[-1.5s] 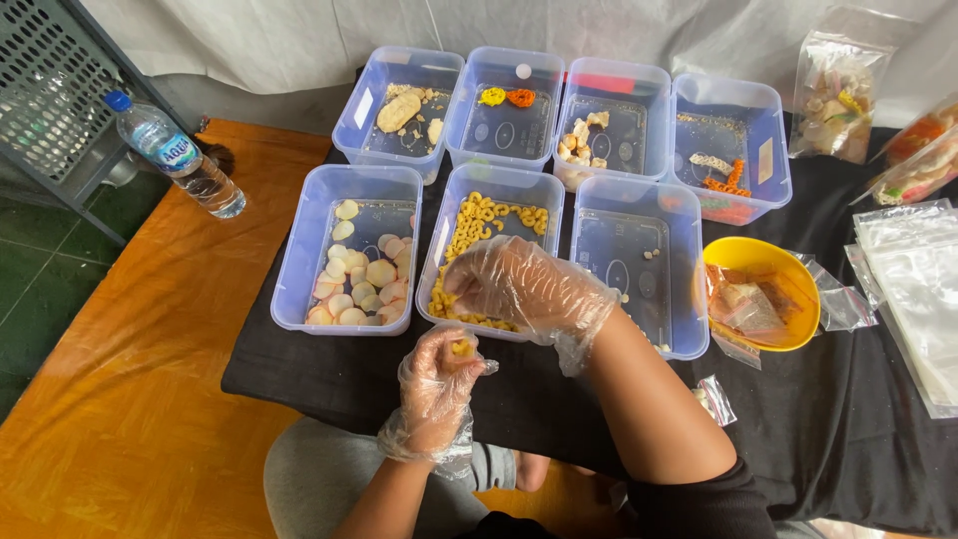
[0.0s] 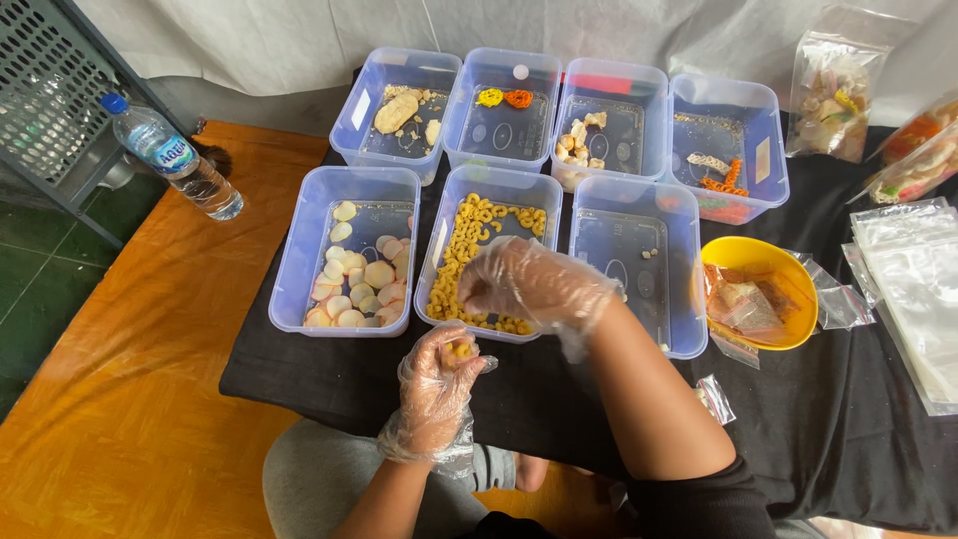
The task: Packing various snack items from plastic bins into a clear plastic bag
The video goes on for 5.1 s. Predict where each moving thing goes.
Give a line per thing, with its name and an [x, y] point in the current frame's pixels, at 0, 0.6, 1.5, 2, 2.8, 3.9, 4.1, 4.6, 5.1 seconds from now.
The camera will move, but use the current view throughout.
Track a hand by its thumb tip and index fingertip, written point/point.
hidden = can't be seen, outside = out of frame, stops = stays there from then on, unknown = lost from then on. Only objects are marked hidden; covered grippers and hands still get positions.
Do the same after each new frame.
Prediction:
small clear bag of macaroni: [460, 353] [460, 350] [458, 360] [472, 365] [466, 356] [447, 369] [496, 375] [618, 391] [737, 407]
left hand: [484, 359]/[464, 333] [476, 356]/[467, 335] [492, 362]/[472, 335] [464, 362]/[459, 336] [467, 360]/[462, 327] [428, 368]/[433, 360] [473, 389]/[476, 389] [625, 430]/[624, 437] [672, 394]/[686, 388]
right hand: [472, 309]/[465, 308] [480, 302]/[499, 306] [470, 368]/[455, 359] [476, 351]/[466, 350] [484, 333]/[471, 338] [450, 338]/[429, 343] [488, 382]/[485, 380] [631, 433]/[628, 430] [788, 407]/[788, 420]

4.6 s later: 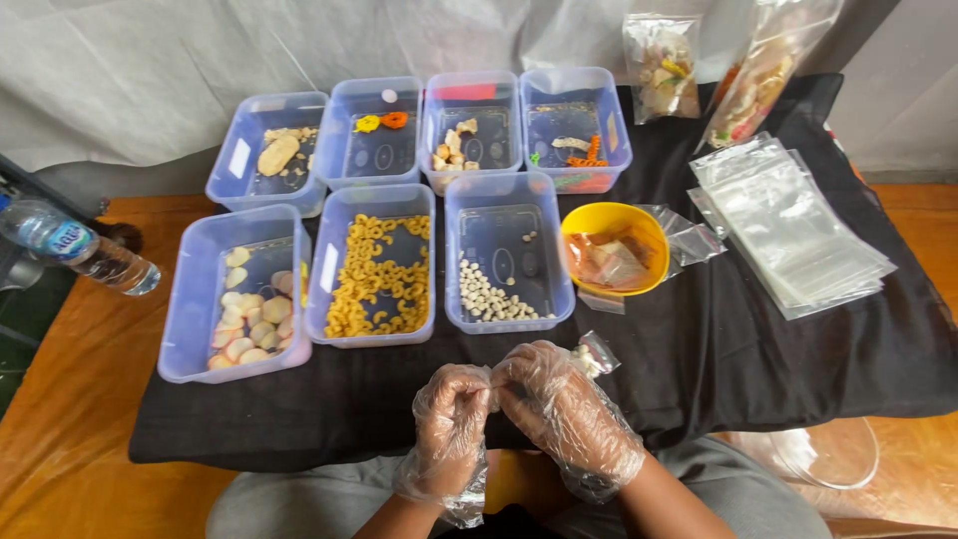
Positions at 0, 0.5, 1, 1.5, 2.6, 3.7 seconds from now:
small clear bag of macaroni: [509, 361] [617, 350] [623, 334] stops
large empty clear plastic bag: [790, 225] [790, 225] [790, 225] [783, 232] [499, 47] [542, 79]
left hand: [486, 388]/[489, 395] [533, 349]/[545, 340] [426, 351]/[428, 345] [359, 348]/[362, 346] [431, 125]/[422, 57] [445, 161]/[430, 177]
right hand: [498, 391]/[494, 389] [641, 336]/[646, 348] [720, 293]/[752, 266] [796, 296]/[800, 293] [535, 104]/[549, 79] [543, 119]/[571, 184]

